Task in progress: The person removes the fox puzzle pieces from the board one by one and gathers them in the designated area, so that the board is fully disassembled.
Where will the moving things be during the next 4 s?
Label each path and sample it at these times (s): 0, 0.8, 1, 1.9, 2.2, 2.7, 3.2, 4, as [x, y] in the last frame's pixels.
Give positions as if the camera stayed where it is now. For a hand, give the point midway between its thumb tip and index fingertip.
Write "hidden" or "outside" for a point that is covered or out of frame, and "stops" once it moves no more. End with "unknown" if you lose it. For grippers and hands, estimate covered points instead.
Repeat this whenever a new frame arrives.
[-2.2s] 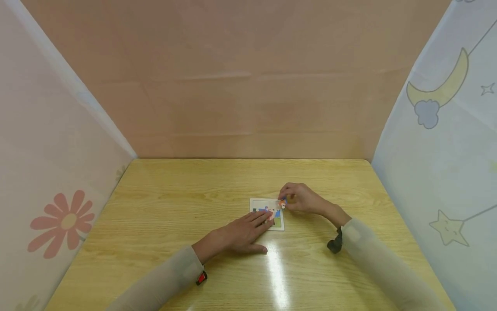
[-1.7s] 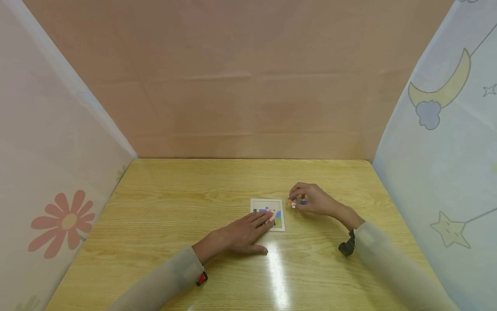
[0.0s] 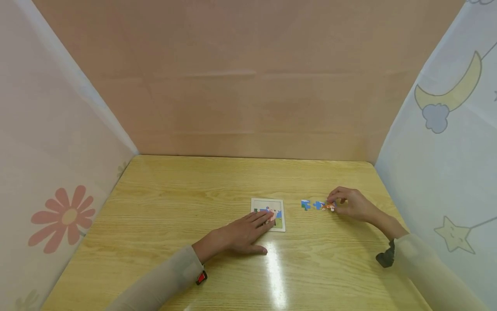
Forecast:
right hand: [336, 208] [342, 211] [342, 212] [337, 209] [327, 208] [308, 208] [287, 209] [268, 211]

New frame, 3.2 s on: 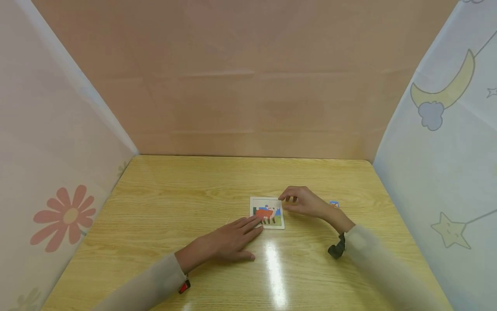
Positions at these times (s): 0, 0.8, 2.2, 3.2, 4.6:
right hand: [286, 207] [267, 209] [263, 213] [264, 213] [271, 212]

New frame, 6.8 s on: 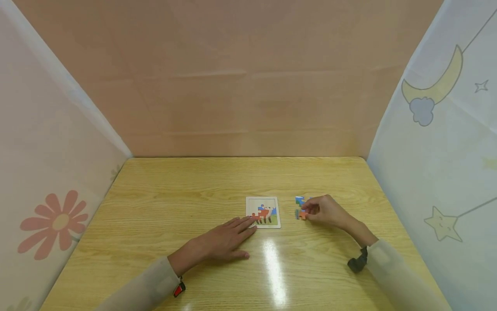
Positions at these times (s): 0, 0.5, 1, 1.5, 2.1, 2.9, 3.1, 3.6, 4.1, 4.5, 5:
right hand: [310, 216] [311, 217] [310, 216] [294, 210] [276, 208] [269, 211] stops

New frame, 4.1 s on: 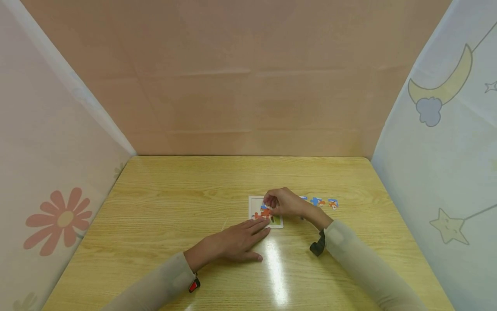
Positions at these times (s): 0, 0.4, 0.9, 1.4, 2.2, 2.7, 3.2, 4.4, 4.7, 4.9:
orange and blue fox-body puzzle piece: [266, 211] [265, 211] [265, 211] [268, 209] [282, 208] [294, 208] [304, 209] [321, 216] stops
right hand: [271, 211] [269, 210] [269, 209] [271, 207] [287, 207] [300, 207] [311, 209] [328, 215] stops

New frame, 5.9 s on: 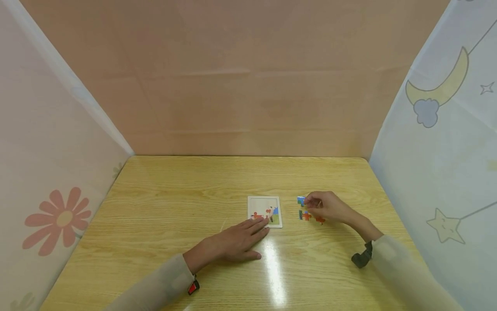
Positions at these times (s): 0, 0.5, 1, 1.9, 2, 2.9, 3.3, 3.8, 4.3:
white, blue and green puzzle piece: [273, 211] [273, 211] [273, 211] [273, 210] [273, 210] [273, 211] [274, 211] [274, 208] [283, 207]
right hand: [312, 210] [295, 208] [281, 208] [278, 212] [278, 212] [278, 212] [277, 212] [280, 207] [288, 207]

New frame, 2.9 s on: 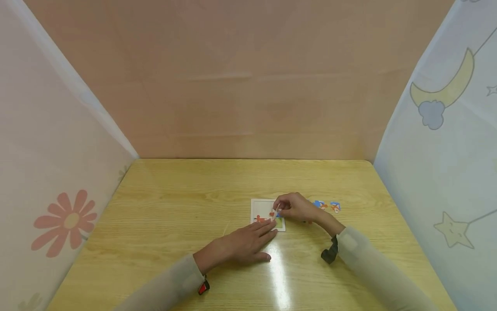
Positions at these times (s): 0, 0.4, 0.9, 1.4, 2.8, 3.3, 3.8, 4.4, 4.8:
white, blue and green puzzle piece: [276, 213] [276, 213] [277, 210] [285, 210] [317, 216] [329, 218] [336, 219] stops
right hand: [280, 215] [280, 214] [283, 210] [290, 209] [323, 216] [335, 217] [343, 219] stops

